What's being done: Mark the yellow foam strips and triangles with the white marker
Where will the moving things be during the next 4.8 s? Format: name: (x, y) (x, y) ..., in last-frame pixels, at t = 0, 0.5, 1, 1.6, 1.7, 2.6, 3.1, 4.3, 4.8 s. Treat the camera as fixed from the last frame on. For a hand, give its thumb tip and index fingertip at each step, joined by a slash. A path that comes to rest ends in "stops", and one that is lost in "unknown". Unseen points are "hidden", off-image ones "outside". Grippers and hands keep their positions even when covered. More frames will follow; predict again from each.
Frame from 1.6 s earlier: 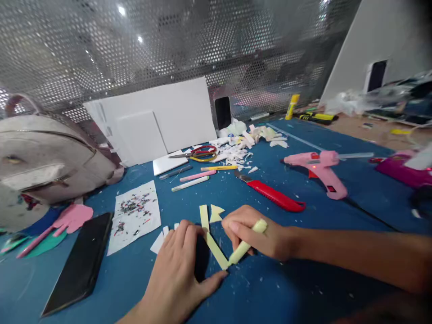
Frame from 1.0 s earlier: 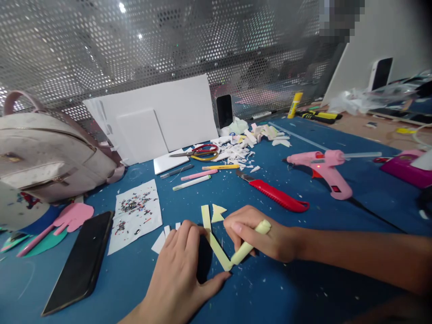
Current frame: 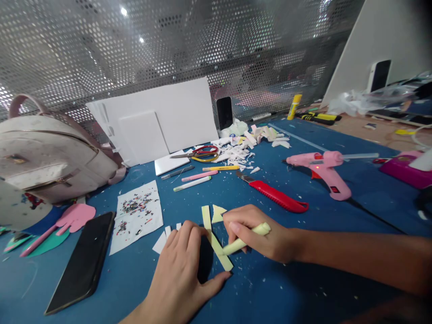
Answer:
pale yellow highlighter pen: (246, 238) (246, 241) (250, 202) (260, 223) (267, 235) (262, 270) (258, 266) (261, 271) (254, 259)
longer yellow foam strip: (220, 252) (220, 251) (218, 248) (216, 255) (217, 257) (224, 267) stops
left hand: (227, 267)/(210, 243) (226, 268)/(210, 243) (215, 263)/(210, 231) (214, 273)/(207, 233) (220, 281)/(208, 235) (227, 288)/(217, 243) (228, 291)/(217, 245) (234, 300)/(216, 243) (230, 294)/(216, 244)
right hand: (227, 226)/(239, 248) (226, 229)/(239, 252) (244, 183)/(233, 193) (242, 212)/(249, 244) (245, 226)/(249, 257) (234, 274)/(254, 271) (229, 267)/(249, 265) (233, 277)/(254, 272) (227, 256)/(246, 257)

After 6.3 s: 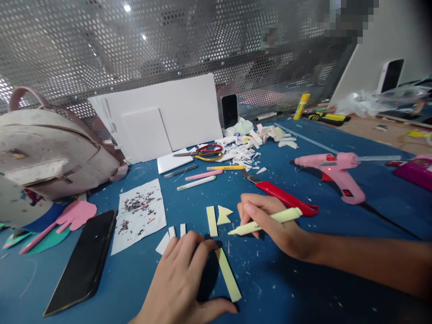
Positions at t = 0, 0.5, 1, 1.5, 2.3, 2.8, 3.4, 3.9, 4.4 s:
pale yellow highlighter pen: (266, 221) (261, 223) (250, 246) (252, 250) (265, 220) (209, 183) stops
white marker with green end: (196, 183) (196, 183) (196, 183) (196, 183) (196, 183) (198, 181) (199, 180) (250, 202) (269, 267)
left hand: (239, 299)/(217, 247) (188, 240)/(196, 238) (198, 253)/(202, 250) (203, 256)/(209, 257) (221, 217)/(216, 219) (195, 188)/(194, 181) (199, 183)/(195, 177) (232, 211)/(236, 221) (248, 277)/(243, 286)
right hand: (242, 204)/(250, 228) (236, 215)/(244, 224) (250, 264)/(230, 257) (246, 252)/(230, 258) (238, 235)/(234, 210) (245, 191)/(242, 189) (241, 194)/(239, 197) (241, 217)/(244, 208) (249, 274)/(246, 254)

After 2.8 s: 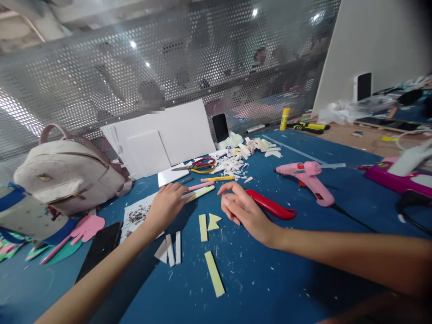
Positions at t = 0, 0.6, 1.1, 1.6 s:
white marker with green end: (192, 193) (194, 191) (229, 208) (241, 261)
left hand: (190, 199)/(188, 192) (194, 194)/(191, 189) (214, 216)/(218, 224) (221, 268)/(222, 279)
right hand: (223, 198)/(222, 197) (221, 202)/(221, 204) (218, 220)/(224, 213) (226, 267)/(224, 251)

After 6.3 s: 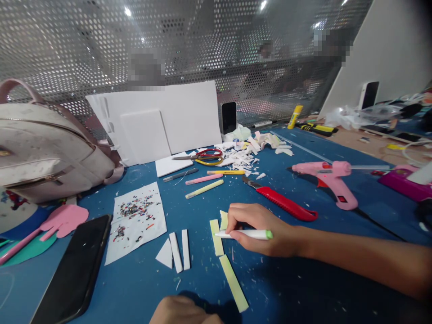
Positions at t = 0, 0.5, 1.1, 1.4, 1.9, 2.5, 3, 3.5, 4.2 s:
white marker with green end: (246, 234) (246, 234) (249, 232) (248, 233) (250, 241) (250, 230) (279, 238) (269, 256) (281, 278)
shorter yellow foam strip: (216, 238) (216, 238) (217, 238) (217, 237) (216, 235) (216, 233) (213, 227) stops
right hand: (232, 234)/(236, 237) (233, 234)/(231, 236) (235, 231)/(233, 234) (236, 234)/(233, 236) (237, 246)/(233, 247) (233, 230)/(228, 231) (248, 232)/(258, 249) (238, 251)/(259, 255) (251, 283)/(269, 280)

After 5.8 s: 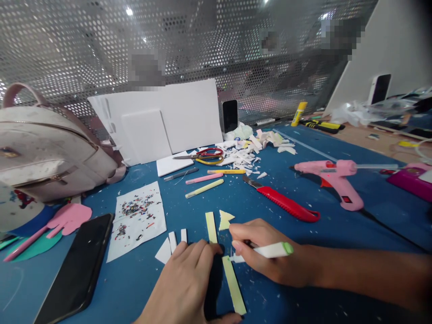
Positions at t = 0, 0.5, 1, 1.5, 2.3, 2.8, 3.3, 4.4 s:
white marker with green end: (262, 253) (262, 252) (272, 277) (269, 260) (273, 244) (252, 229) (252, 243) (260, 212)
shorter yellow foam strip: (211, 228) (211, 228) (211, 228) (211, 228) (211, 227) (216, 238) (215, 235) (207, 225)
left hand: (234, 317)/(224, 257) (233, 314)/(223, 261) (233, 316)/(224, 260) (237, 316)/(224, 259) (208, 244)/(205, 212) (212, 254)/(210, 223) (210, 248)/(210, 219) (207, 241)/(201, 208)
right hand: (234, 244)/(250, 255) (233, 245)/(252, 254) (238, 269)/(258, 269) (240, 267)/(258, 269) (242, 233)/(249, 247) (230, 226)/(233, 229) (233, 238)/(231, 252) (249, 198)/(238, 215)

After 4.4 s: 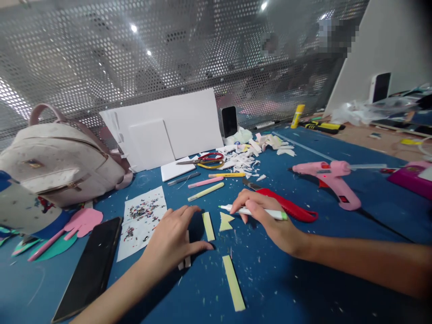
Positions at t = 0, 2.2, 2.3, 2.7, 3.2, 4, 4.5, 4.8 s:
white marker with green end: (254, 212) hidden hidden hidden (249, 292) (252, 205) stops
longer yellow foam strip: (234, 283) (234, 283) (234, 283) (234, 283) (234, 283) (230, 273) (199, 225) (198, 224)

